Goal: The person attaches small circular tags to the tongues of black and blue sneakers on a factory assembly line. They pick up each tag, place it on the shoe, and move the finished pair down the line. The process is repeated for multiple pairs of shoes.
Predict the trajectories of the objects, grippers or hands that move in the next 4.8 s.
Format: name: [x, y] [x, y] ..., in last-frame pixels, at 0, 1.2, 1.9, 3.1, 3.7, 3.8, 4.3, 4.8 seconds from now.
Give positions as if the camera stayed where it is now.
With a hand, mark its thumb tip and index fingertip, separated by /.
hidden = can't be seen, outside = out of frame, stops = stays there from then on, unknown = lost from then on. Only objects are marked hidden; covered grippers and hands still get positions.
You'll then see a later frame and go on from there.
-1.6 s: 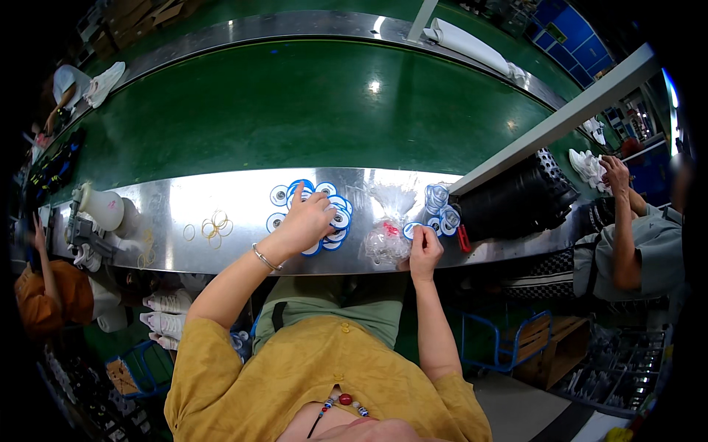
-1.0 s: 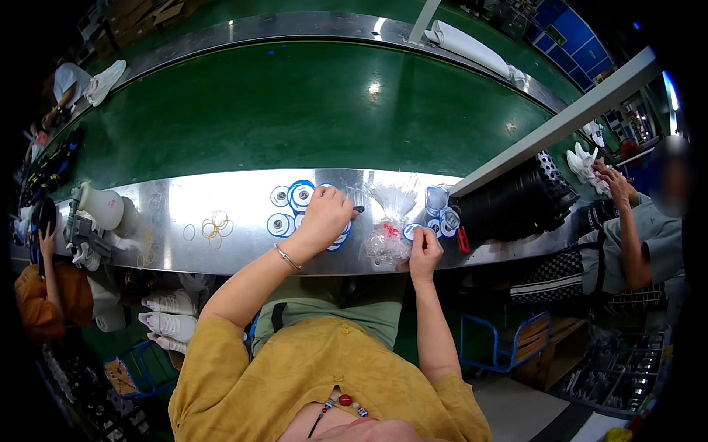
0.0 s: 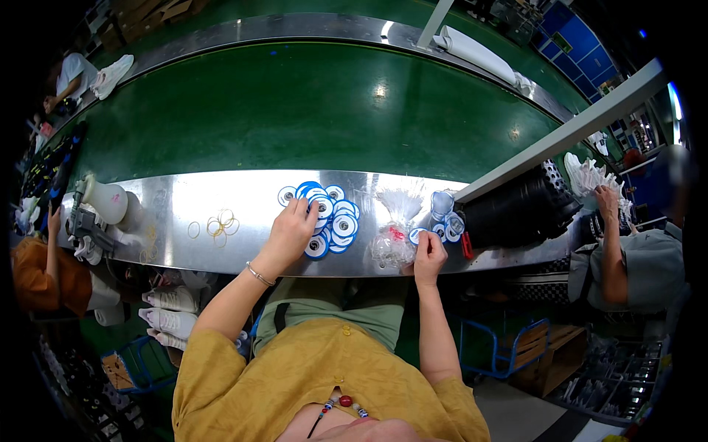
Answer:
left hand: [305, 221]/[313, 203] [314, 204]/[303, 178] [270, 220]/[264, 208] [271, 221]/[265, 209] [273, 222]/[266, 209] [273, 223]/[265, 210] [281, 225]/[272, 212] [282, 225]/[273, 212]

